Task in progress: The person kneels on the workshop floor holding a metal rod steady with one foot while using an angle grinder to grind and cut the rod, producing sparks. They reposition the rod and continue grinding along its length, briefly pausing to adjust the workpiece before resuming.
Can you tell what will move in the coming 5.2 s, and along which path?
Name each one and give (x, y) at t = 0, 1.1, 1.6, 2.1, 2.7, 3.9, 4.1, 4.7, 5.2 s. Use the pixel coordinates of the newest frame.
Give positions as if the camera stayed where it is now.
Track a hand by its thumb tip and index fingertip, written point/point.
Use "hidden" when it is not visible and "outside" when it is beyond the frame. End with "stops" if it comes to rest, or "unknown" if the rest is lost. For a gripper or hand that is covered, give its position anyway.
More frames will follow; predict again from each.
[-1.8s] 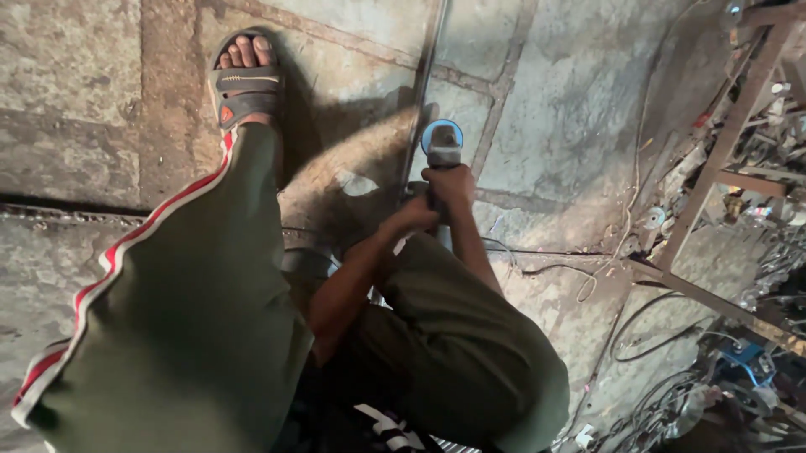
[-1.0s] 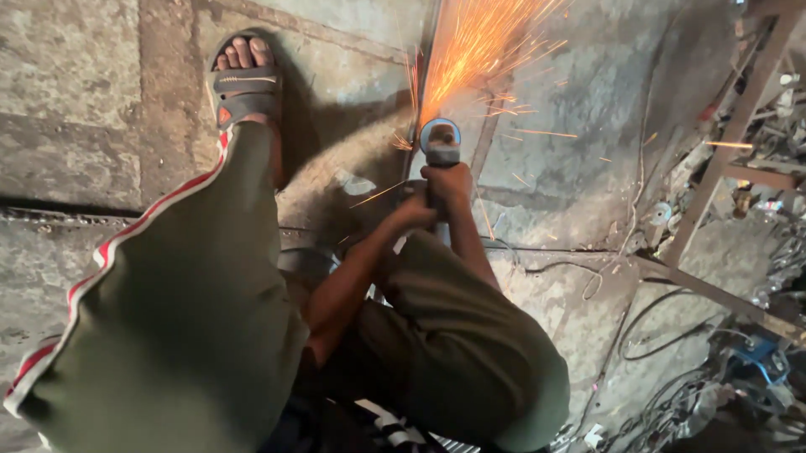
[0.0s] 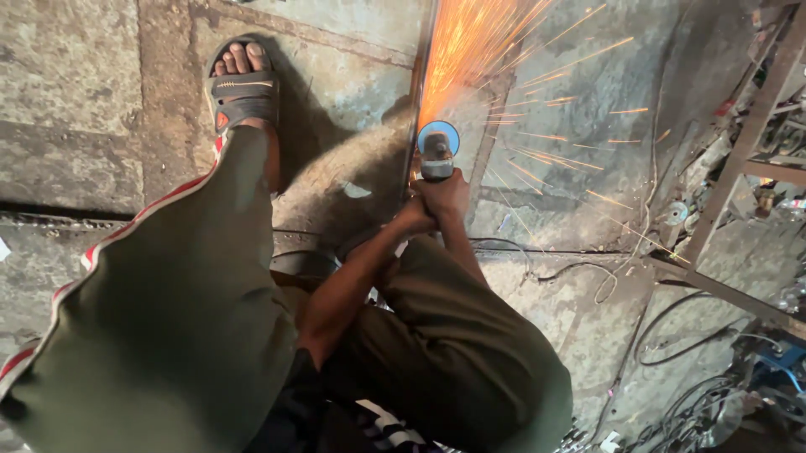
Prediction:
angle grinder with blue disc: (437, 166) (433, 162) (431, 158) (433, 157) (441, 158) (451, 156) (456, 163) (444, 167) (442, 176)
left hand: (449, 225)/(448, 203) (451, 211)/(451, 202) (450, 208)/(452, 196) (447, 208)/(447, 192) (442, 222)/(448, 198) (462, 206)/(451, 200) (457, 221)/(456, 212) (456, 228)/(440, 211) (454, 236)/(445, 212)
right hand: (413, 183)/(445, 177) (414, 174)/(450, 171) (414, 167)/(448, 168) (413, 172)/(447, 167) (423, 173)/(451, 169) (436, 172)/(448, 176) (437, 176)/(454, 182) (431, 183)/(438, 185) (422, 191)/(429, 194)

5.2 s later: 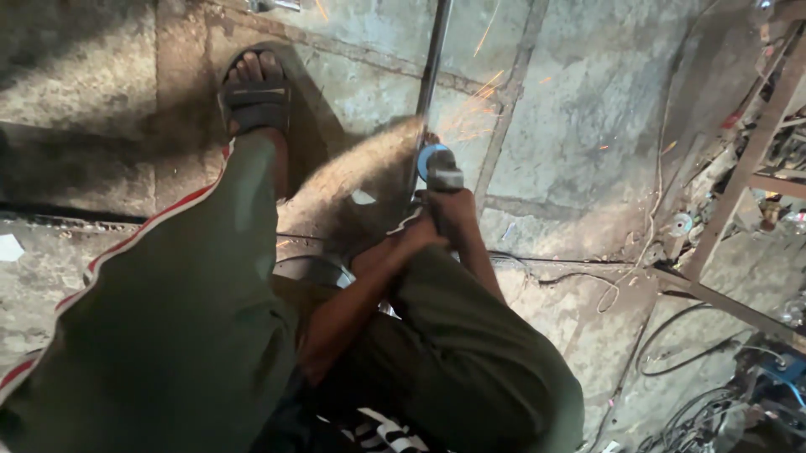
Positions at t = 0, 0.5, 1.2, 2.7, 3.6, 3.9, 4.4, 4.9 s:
left hand: (455, 240)/(447, 215) (449, 236)/(446, 205) (448, 230)/(436, 196) (442, 228)/(445, 208) (447, 228)/(446, 206) (447, 236)/(449, 208) stops
right hand: (425, 195)/(432, 198) (424, 187)/(443, 184) (424, 182)/(444, 180) (420, 184)/(449, 180) stops

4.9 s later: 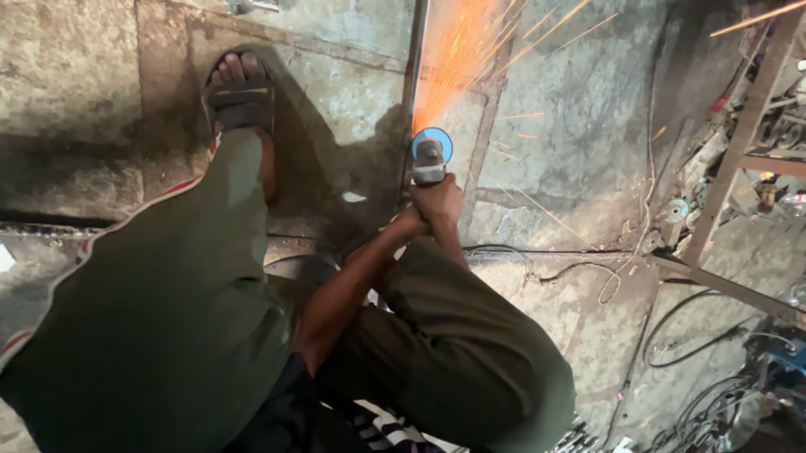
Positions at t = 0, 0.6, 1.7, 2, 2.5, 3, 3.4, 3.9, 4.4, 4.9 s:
angle grinder with blue disc: (429, 172) (433, 158) (456, 208) (456, 192) (466, 200) (524, 296) (522, 304) (514, 308) (518, 272) outside
long steel rod with welded lugs: (408, 120) (408, 120) (160, 216) (154, 174) (175, 148) (383, 145) (388, 145) (371, 134) (374, 132) (160, 82)
left hand: (442, 228)/(442, 212) (446, 219)/(439, 205) outside (103, 136)/(76, 163) (101, 83)/(67, 90) (386, 127)/(367, 120) (398, 122)/(382, 120) (393, 73)/(375, 59) (396, 105)/(375, 96) outside
right hand: (408, 186)/(442, 182) (419, 176)/(434, 180) (443, 229)/(462, 215) (444, 212)/(462, 197) (451, 219)/(467, 208) (507, 284)/(520, 288) (506, 292)/(521, 295) (496, 297)/(515, 299) (496, 271)/(510, 275) (366, 37)/(405, 18)

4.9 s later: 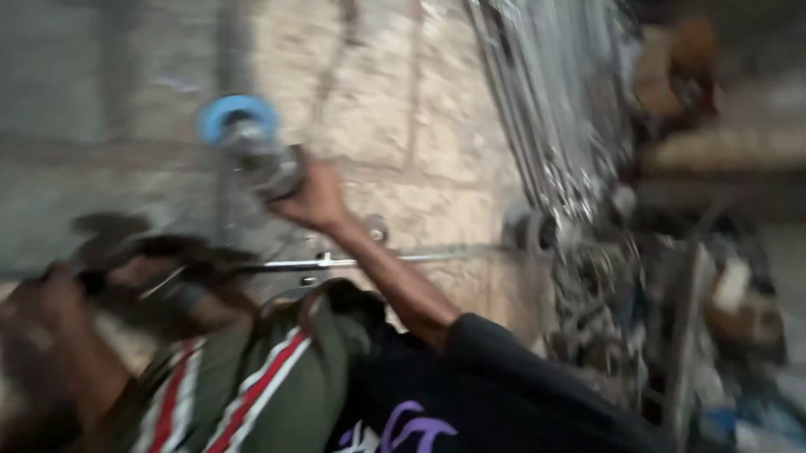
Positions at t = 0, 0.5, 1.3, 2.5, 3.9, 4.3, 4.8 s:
angle grinder with blue disc: (267, 166) (225, 143) (426, 164) (347, 161) stops
long steel rod with welded lugs: (252, 267) (245, 244) (364, 212) (338, 187) stops
left hand: (88, 228)/(81, 237) (156, 266)/(144, 263) (362, 190)/(355, 200) (389, 196)/(382, 187) (400, 202)/(391, 192) stops
right hand: (271, 204)/(283, 164) (238, 182)/(252, 127) (408, 181)/(432, 163) (331, 178)/(359, 173) stops

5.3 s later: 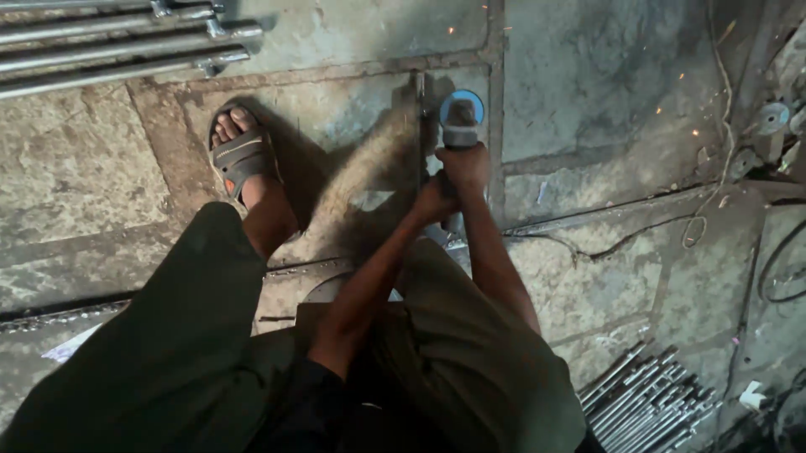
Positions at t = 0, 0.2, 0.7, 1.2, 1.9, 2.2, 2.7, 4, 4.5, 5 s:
angle grinder with blue disc: (461, 138) (467, 139) (455, 133) (459, 128) (463, 113) (459, 114) (460, 111) (465, 118) (460, 117) (461, 113)
left hand: (471, 202)/(460, 177) (473, 208)/(466, 180) (478, 199)/(467, 172) (480, 193)/(470, 179) (487, 180)/(474, 172) (487, 179)/(472, 169) (486, 178)/(474, 166) (487, 187)/(473, 174) (482, 184)/(471, 172) (484, 186)/(463, 170)
right hand: (440, 153)/(462, 154) (445, 154)/(463, 153) (437, 151)/(463, 148) (438, 144)/(451, 146) (445, 133)/(461, 137) (441, 133)/(457, 134) (441, 129)/(453, 135) (446, 136)/(459, 139) (443, 134)/(453, 136) (440, 132)/(446, 133)

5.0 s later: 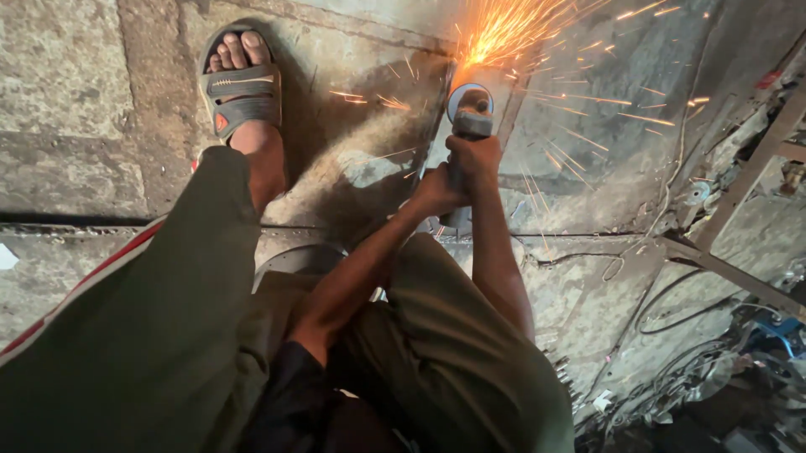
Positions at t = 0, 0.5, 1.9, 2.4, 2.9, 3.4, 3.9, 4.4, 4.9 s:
angle grinder with blue disc: (472, 127) (469, 129) (469, 144) (461, 140) (461, 143) (463, 140) (468, 138) (472, 138) (474, 143)
left hand: (475, 204)/(453, 181) (473, 203)/(458, 184) (471, 210)/(463, 195) (465, 206)/(457, 187) (465, 206)/(454, 187) (465, 205)/(456, 185) (467, 208)/(455, 188) (466, 211)/(453, 181) (478, 216)/(464, 194)
right hand: (450, 141)/(455, 144) (447, 142)/(453, 146) (448, 158)/(474, 157) (439, 153)/(460, 153) (440, 155)/(452, 156) (441, 151)/(462, 153) (443, 150)/(454, 152) (448, 152)/(455, 156) (452, 157)/(463, 161)

